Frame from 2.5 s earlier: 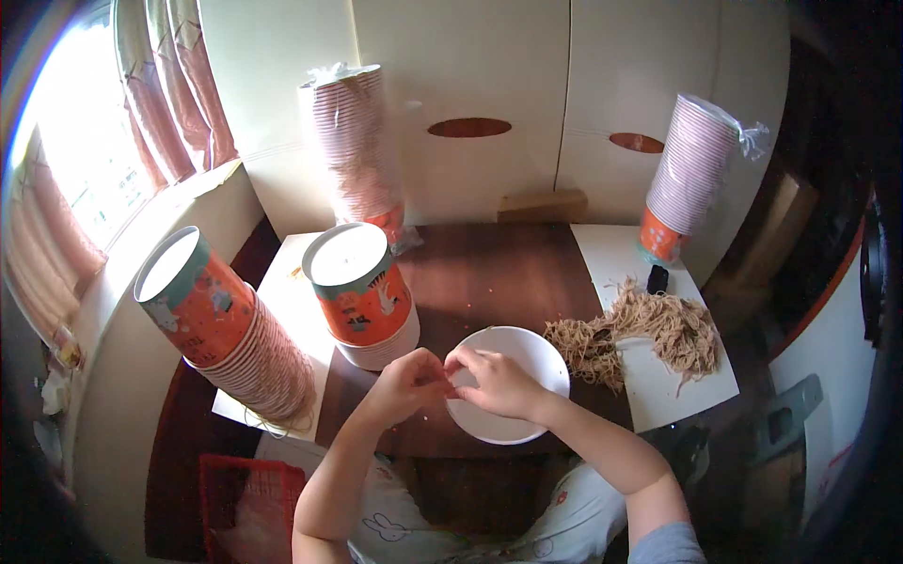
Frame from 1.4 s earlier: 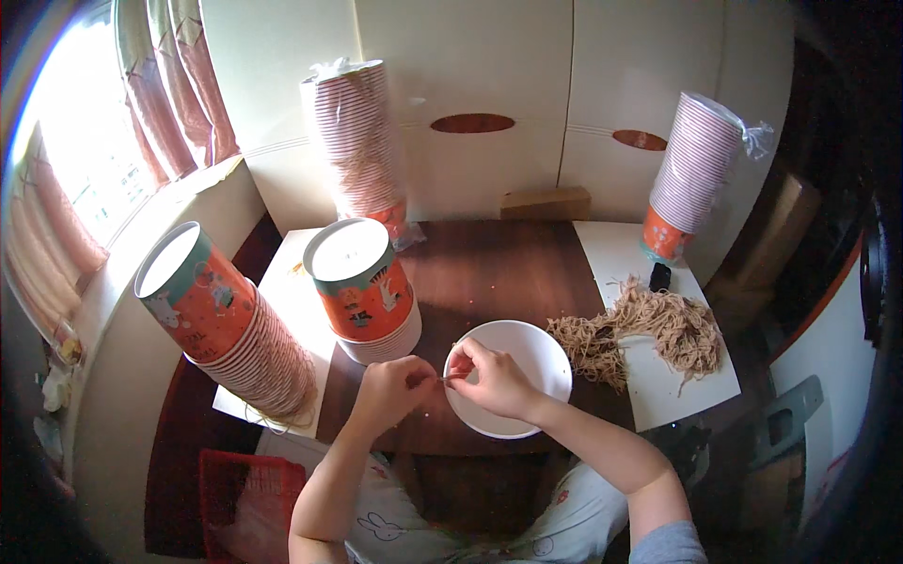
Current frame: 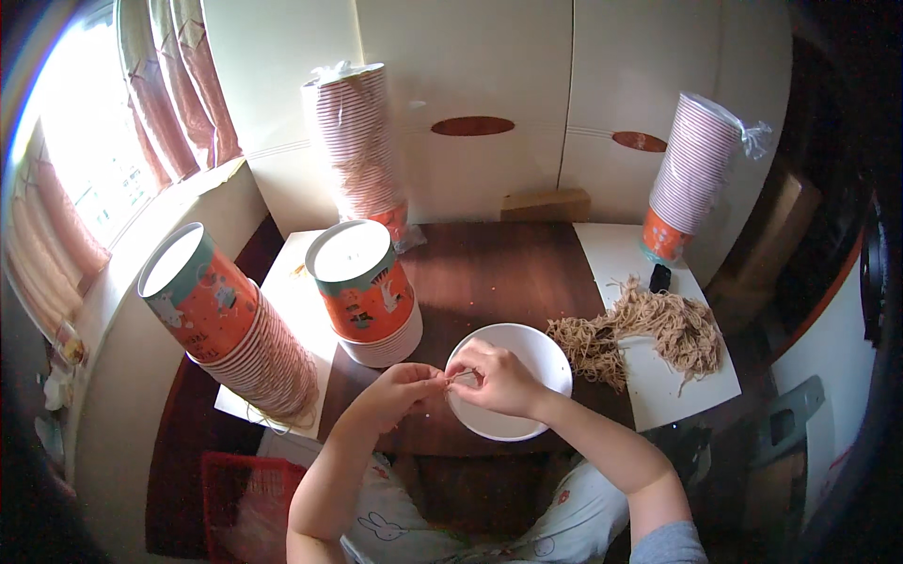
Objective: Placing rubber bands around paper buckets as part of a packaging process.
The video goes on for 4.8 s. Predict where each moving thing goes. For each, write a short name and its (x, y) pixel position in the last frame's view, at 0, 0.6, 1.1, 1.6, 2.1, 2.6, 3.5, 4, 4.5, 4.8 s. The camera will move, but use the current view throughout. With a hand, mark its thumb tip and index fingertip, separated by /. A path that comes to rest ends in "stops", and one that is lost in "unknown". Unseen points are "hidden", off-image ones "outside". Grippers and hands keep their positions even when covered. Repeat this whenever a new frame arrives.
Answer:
orange paper bucket with white inside: (511, 384) (511, 383) (505, 382) (499, 378) (504, 376) (498, 376) (500, 382) (500, 382) (528, 385) (529, 394)
piece of brown twine: (456, 376) (451, 376) (450, 376) (447, 373) (447, 370) (445, 368) (468, 354) (499, 350) (577, 387) (541, 383)
left hand: (443, 379)/(447, 386) (447, 382)/(450, 382) (444, 368)/(445, 372) (439, 358)/(441, 364) (438, 359)/(439, 365) (442, 371)/(442, 359) (439, 398)/(436, 389) (430, 402)/(435, 389) (528, 465)/(537, 441) (502, 394)/(502, 368)
right hand: (455, 381)/(453, 373) (457, 369)/(458, 368) (458, 370)/(459, 369) (460, 375)/(462, 370) (461, 367)/(464, 366) (457, 364)/(461, 362) (482, 323)/(486, 313) (567, 291)/(557, 278) (603, 289)/(603, 292) (567, 312)/(569, 330)

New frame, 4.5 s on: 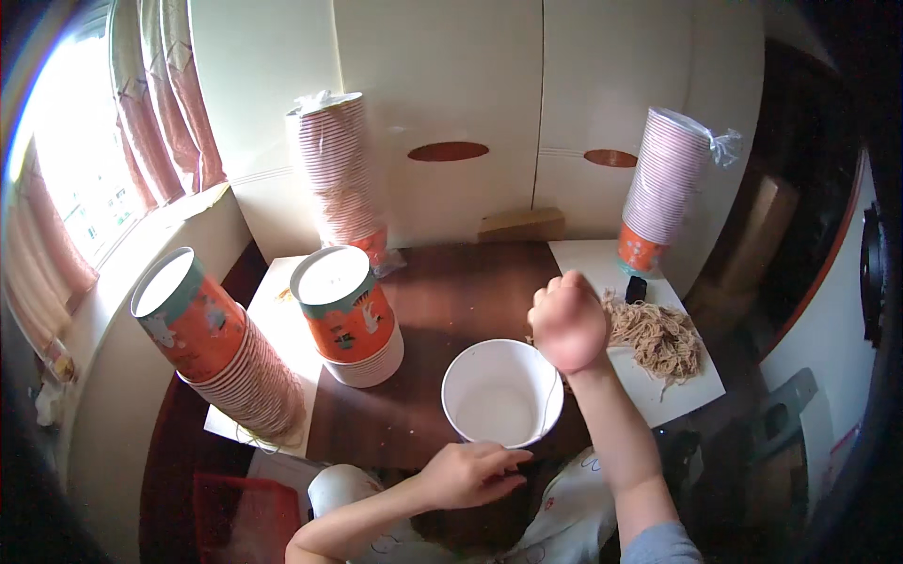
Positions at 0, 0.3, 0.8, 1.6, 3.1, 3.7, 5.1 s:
piece of brown twine: (550, 395) (514, 392) (497, 382) (512, 411) (513, 418) (469, 374) (559, 386)
left hand: (510, 473)/(518, 450) (481, 406)/(479, 381) (453, 380)/(452, 376) (463, 362)/(464, 352) (462, 358)/(471, 360) (449, 390)/(451, 386) (453, 369)/(455, 372)
right hand: (570, 302)/(570, 305) (534, 324)/(538, 341) (531, 337)/(513, 348) (484, 360)/(485, 359) (479, 359)/(486, 363) (476, 379)/(473, 371) (477, 381)/(480, 377)

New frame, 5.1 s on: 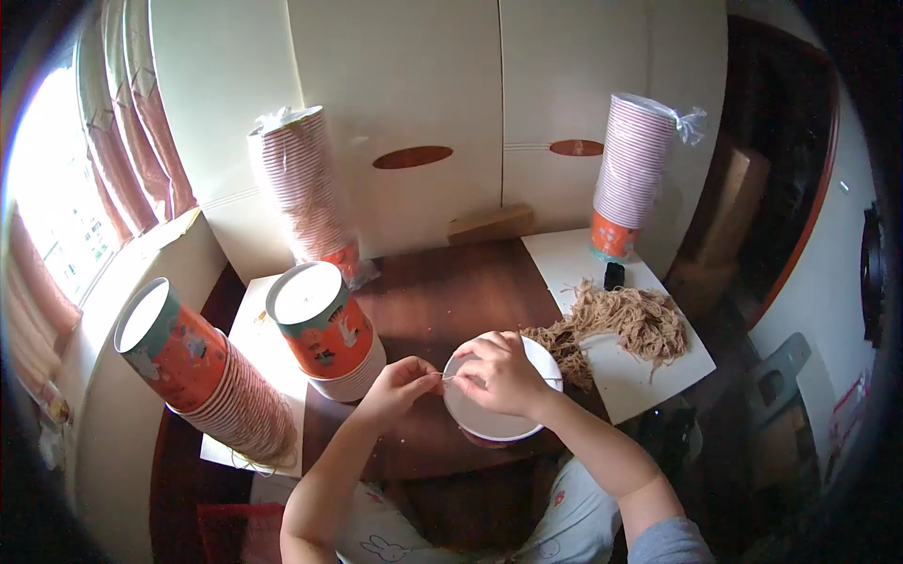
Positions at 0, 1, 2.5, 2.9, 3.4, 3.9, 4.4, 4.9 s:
left hand: (435, 375)/(438, 378) (427, 392)/(423, 384) (432, 386)/(432, 363) (429, 379)/(425, 360) (435, 389)/(438, 383) (415, 368)/(413, 366) (439, 384)/(437, 377) (432, 373)/(432, 374)
right hand: (460, 384)/(463, 380) (444, 378)/(452, 363) (444, 380)/(444, 373) (441, 382)/(440, 378) (445, 372)/(444, 373) (445, 380)/(443, 378) (446, 373)/(444, 372) (446, 373)/(445, 373)

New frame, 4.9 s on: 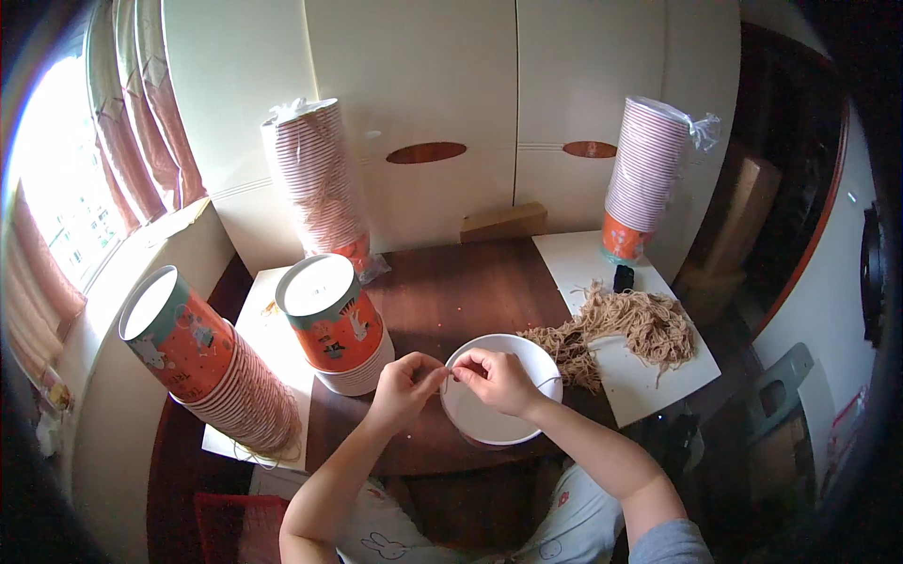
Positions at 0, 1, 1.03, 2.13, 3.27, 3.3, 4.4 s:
orange paper bucket with white inside: (501, 392) (502, 390) (502, 390) (493, 403) (152, 301) (163, 305) (170, 328)
piece of brown twine: (542, 384) (545, 379) (545, 378) (461, 369) hidden hidden hidden
left hand: (442, 369)/(441, 371) (446, 380)/(442, 374) (446, 379)/(442, 373) (444, 387)/(435, 385) (142, 358)/(134, 351) (148, 358)/(140, 351) (324, 309)/(315, 303)
right hand: (456, 370)/(454, 370) (461, 362)/(463, 341) (463, 359)/(465, 337) (477, 363)/(474, 341) (244, 420)/(214, 399) (249, 423)/(219, 401) (483, 386)/(478, 377)

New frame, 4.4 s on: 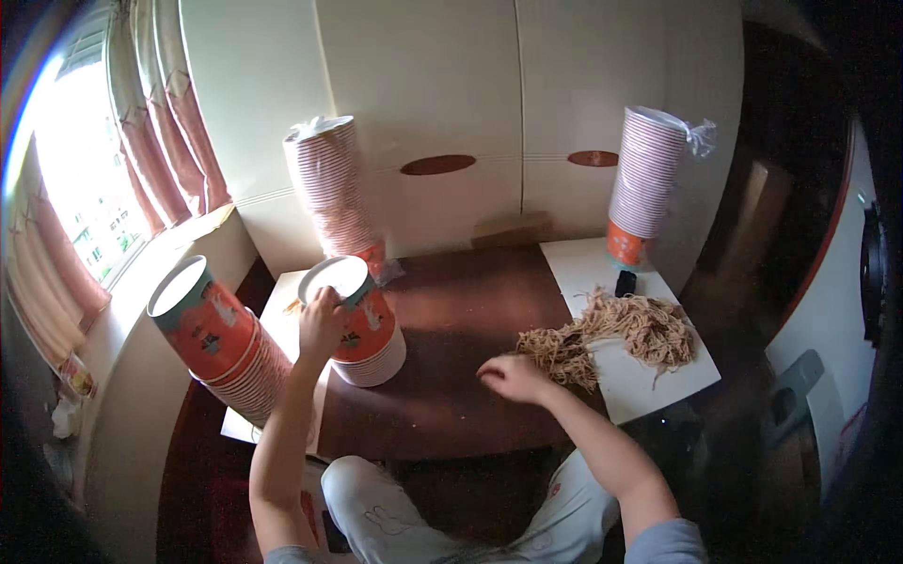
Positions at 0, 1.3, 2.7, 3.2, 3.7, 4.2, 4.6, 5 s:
orange paper bucket with white inside: (348, 309) (481, 393) (459, 353) stops
piece of brown twine: hidden hidden (489, 362) (472, 359) (462, 377) (466, 382) (461, 338) (528, 338)
left hand: (345, 305)/(337, 300) (420, 394)/(442, 394) (486, 376)/(479, 367) (466, 368)/(465, 362) (476, 390)/(475, 374) (462, 390)/(461, 380) (401, 355)/(400, 344) (415, 351)/(414, 344)
right hand: (486, 379)/(483, 372) (524, 349)/(526, 351) (478, 352)/(477, 352) (472, 357)/(473, 355) (464, 378)/(464, 371) (470, 388)/(477, 387) (533, 319)/(538, 334) (545, 324)/(553, 328)

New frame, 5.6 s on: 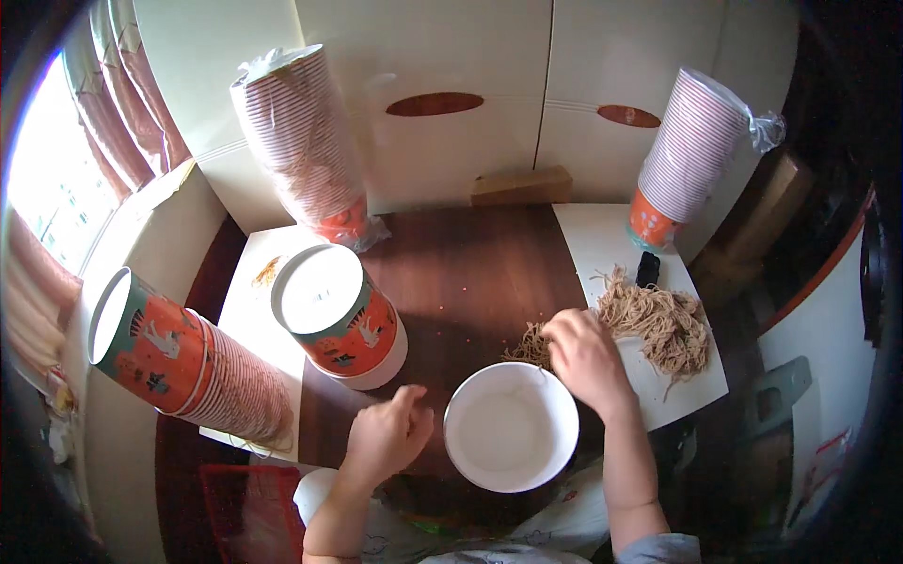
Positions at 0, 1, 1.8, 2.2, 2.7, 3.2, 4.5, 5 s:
orange paper bucket with white inside: (511, 427) (505, 426) (480, 425) (482, 433) (462, 422) (464, 432) (472, 458) (469, 449)
piece of brown twine: (542, 368) (511, 364) (559, 318) (512, 352) (514, 376) hidden (467, 390) (473, 373)
left hand: (430, 415)/(423, 391) (463, 383)/(456, 385) (435, 388)/(437, 380) (440, 391)/(443, 388) (422, 376)/(418, 364) (436, 378)/(432, 373) (467, 421)/(459, 412) (455, 400)/(449, 395)
right hand: (552, 352)/(551, 343) (520, 368)/(523, 367) (570, 316)/(563, 304) (529, 355)/(517, 351) (512, 389)/(502, 363) (510, 383)/(499, 373) (481, 418)/(474, 410) (486, 383)/(486, 374)

